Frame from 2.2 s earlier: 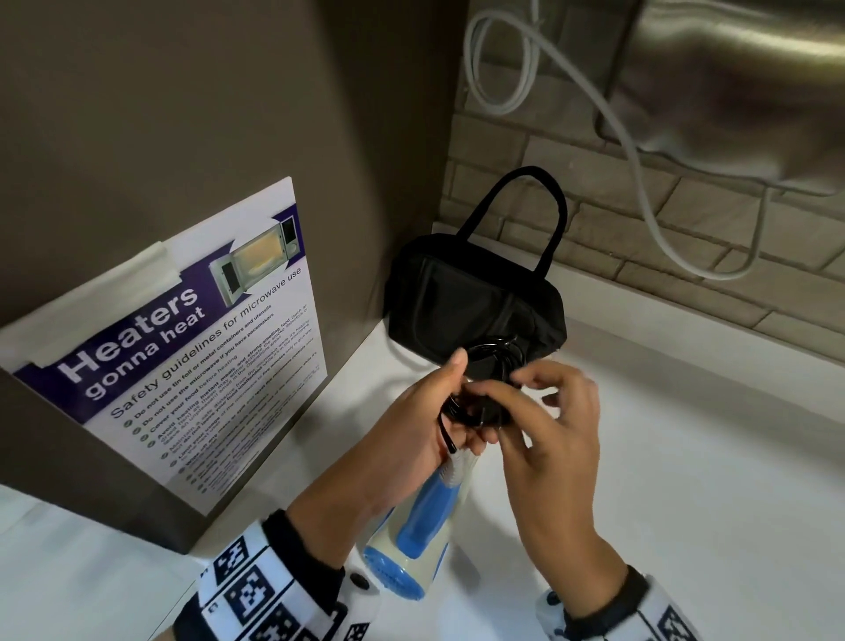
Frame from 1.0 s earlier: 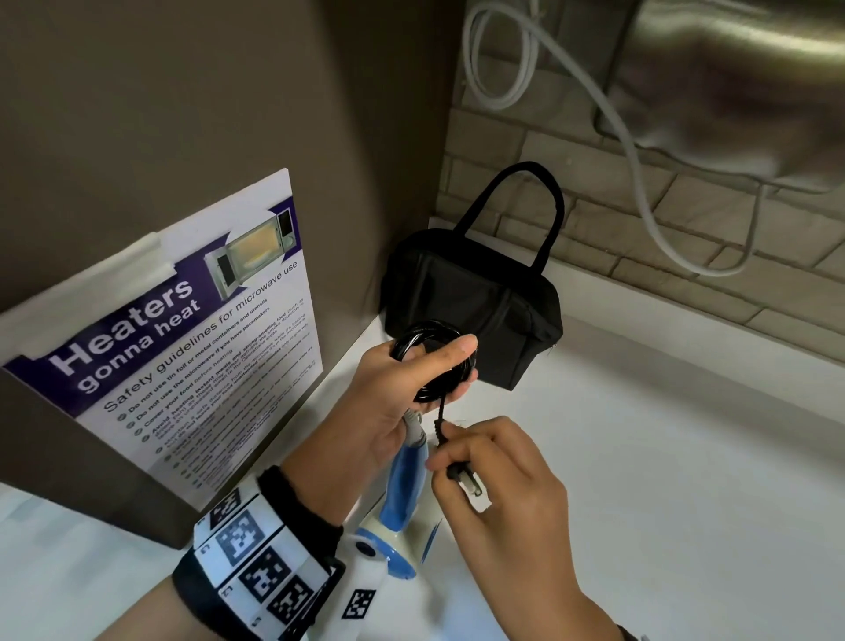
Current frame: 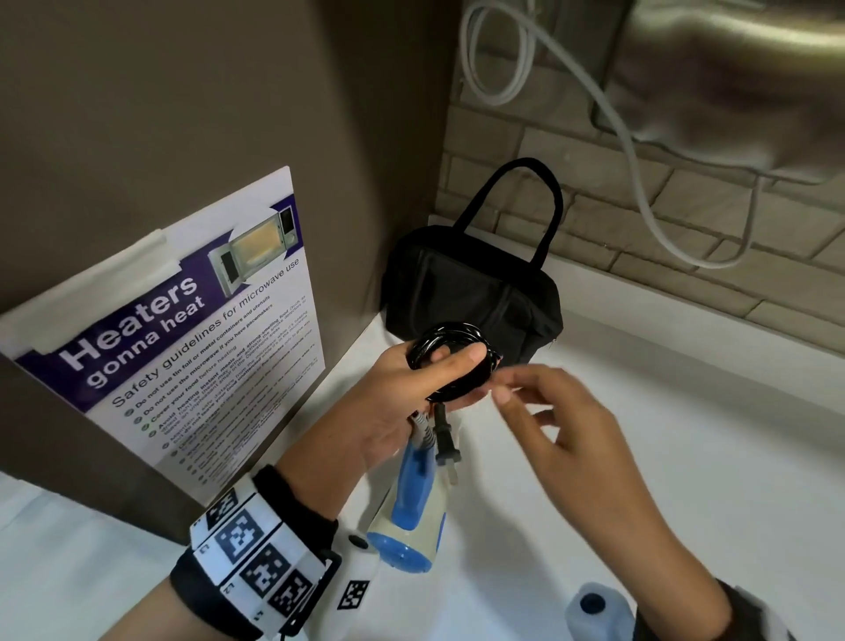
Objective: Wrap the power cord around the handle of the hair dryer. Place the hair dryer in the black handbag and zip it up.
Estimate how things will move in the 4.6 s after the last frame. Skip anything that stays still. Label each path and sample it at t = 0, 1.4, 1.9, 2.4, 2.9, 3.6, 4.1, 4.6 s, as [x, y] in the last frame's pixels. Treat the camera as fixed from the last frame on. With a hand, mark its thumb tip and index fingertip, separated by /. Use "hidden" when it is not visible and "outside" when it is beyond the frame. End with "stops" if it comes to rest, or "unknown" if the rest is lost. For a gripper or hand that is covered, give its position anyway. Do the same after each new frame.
white and blue hair dryer: [411, 509] [453, 507] [563, 562] [564, 565] [560, 571] [530, 553] stops
coiled black power cord: [453, 361] [517, 357] [636, 448] [621, 487] [613, 488] stops
black handbag: [471, 296] [471, 296] [471, 296] [471, 296] [471, 296] [471, 296] [468, 300] [460, 329]
left hand: [482, 353]/[482, 361] [447, 469]/[439, 448] [551, 467]/[539, 456] [563, 481]/[549, 479] [554, 491]/[552, 477] [517, 462]/[528, 457] [479, 445]/[494, 441] [455, 402]/[477, 396]
right hand: [495, 393]/[482, 386] [543, 370]/[543, 379] [647, 467]/[644, 468] [627, 495]/[634, 516] [616, 496]/[626, 501] [625, 474]/[663, 447] [536, 299]/[530, 294] [516, 336]/[514, 329]

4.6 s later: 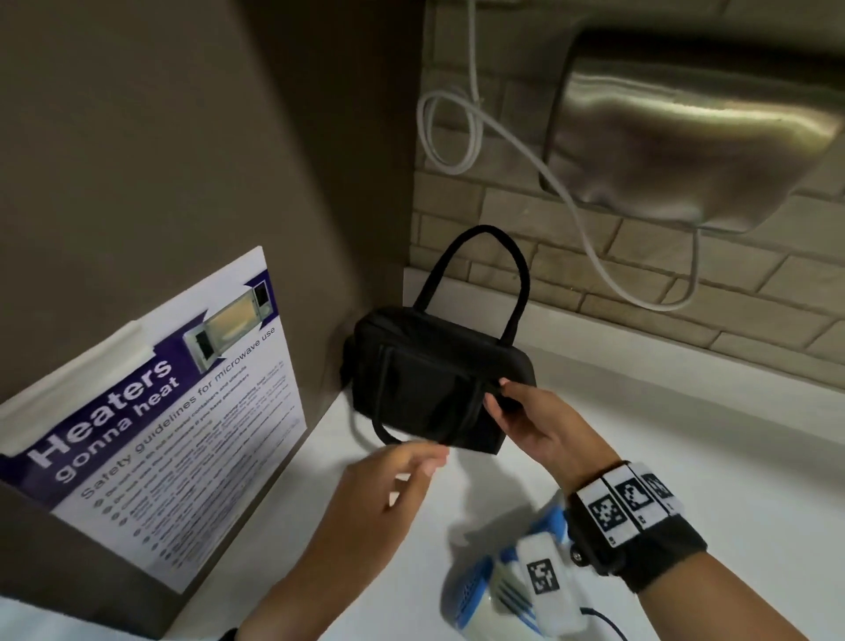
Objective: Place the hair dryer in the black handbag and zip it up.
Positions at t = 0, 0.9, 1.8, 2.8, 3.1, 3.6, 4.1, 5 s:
black handbag: [440, 379] [376, 521] [389, 509] [354, 539] [354, 531] [373, 486] [380, 479] [408, 502]
left hand: [434, 461]/[455, 453] [360, 487]/[352, 498] [358, 493]/[352, 505] [318, 492]/[268, 480] [314, 486]/[299, 531] [346, 432]/[328, 478] [351, 423]/[327, 473] [367, 431]/[381, 455]
right hand: [493, 384]/[490, 378] [464, 417]/[453, 434] [457, 398]/[474, 414] [440, 425]/[441, 431] [437, 416]/[435, 419] [333, 513]/[336, 530] [327, 595]/[328, 625] [476, 585]/[443, 582]

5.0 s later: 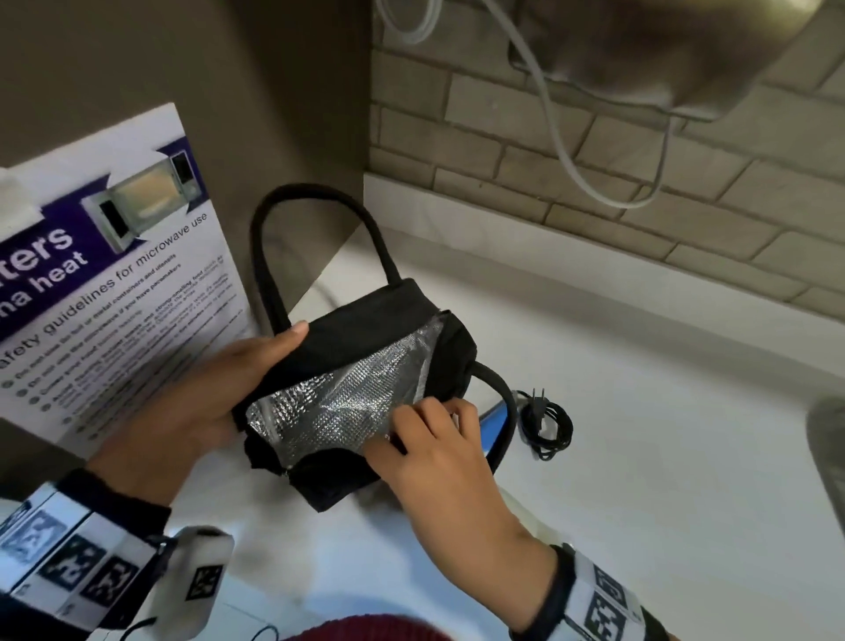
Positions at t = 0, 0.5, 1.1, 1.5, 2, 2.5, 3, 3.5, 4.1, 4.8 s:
white and blue hair dryer: [508, 476] [508, 476] [508, 476] [489, 510] [533, 482] [458, 460] [441, 448] [473, 288] [330, 395] [331, 421]
coiled black power cord: [544, 426] [544, 426] [544, 426] [543, 426] [588, 400] [543, 377] [529, 366] hidden hidden hidden
black handbag: [357, 390] [337, 388] [335, 380] [335, 380] [335, 380] [335, 380] [335, 380] [320, 399] [338, 387] [349, 389]
left hand: [314, 324]/[331, 351] [284, 310]/[285, 342] [469, 453]/[468, 455] [442, 552]/[485, 512] [538, 537]/[544, 429] [467, 475]/[476, 399] [459, 464]/[472, 376] [300, 349]/[305, 324] [282, 353]/[310, 332] [269, 332]/[293, 303]
right hand: [421, 458]/[391, 459] [341, 459]/[337, 414] [551, 444]/[553, 407] [538, 461]/[541, 441] [569, 394]/[565, 401] [535, 379]/[529, 361] [486, 472]/[468, 449] [479, 358]/[484, 344] [399, 390]/[382, 361] [375, 400]/[345, 401]

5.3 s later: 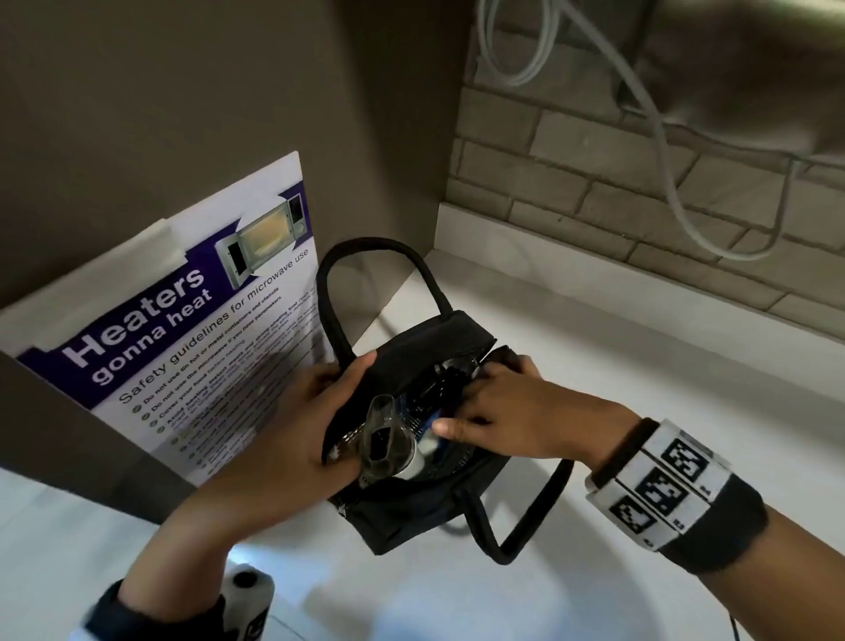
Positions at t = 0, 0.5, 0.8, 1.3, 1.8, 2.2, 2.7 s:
white and blue hair dryer: [399, 443] [410, 442] [402, 422] [402, 422] [398, 422] hidden hidden
black handbag: [422, 434] [439, 436] [450, 431] [453, 426] [451, 416] [466, 416] [467, 412]
left hand: [361, 452]/[382, 353] [364, 389]/[346, 390] [378, 398]/[362, 396] [371, 484]/[362, 499] [381, 468]/[378, 491] [395, 451]/[372, 476] [404, 472]/[401, 452]
right hand: [436, 422]/[460, 440] [417, 475]/[469, 502] [421, 399]/[482, 429] [450, 385]/[492, 426] [411, 435]/[398, 427] [400, 430]/[407, 437] [407, 420]/[410, 427]

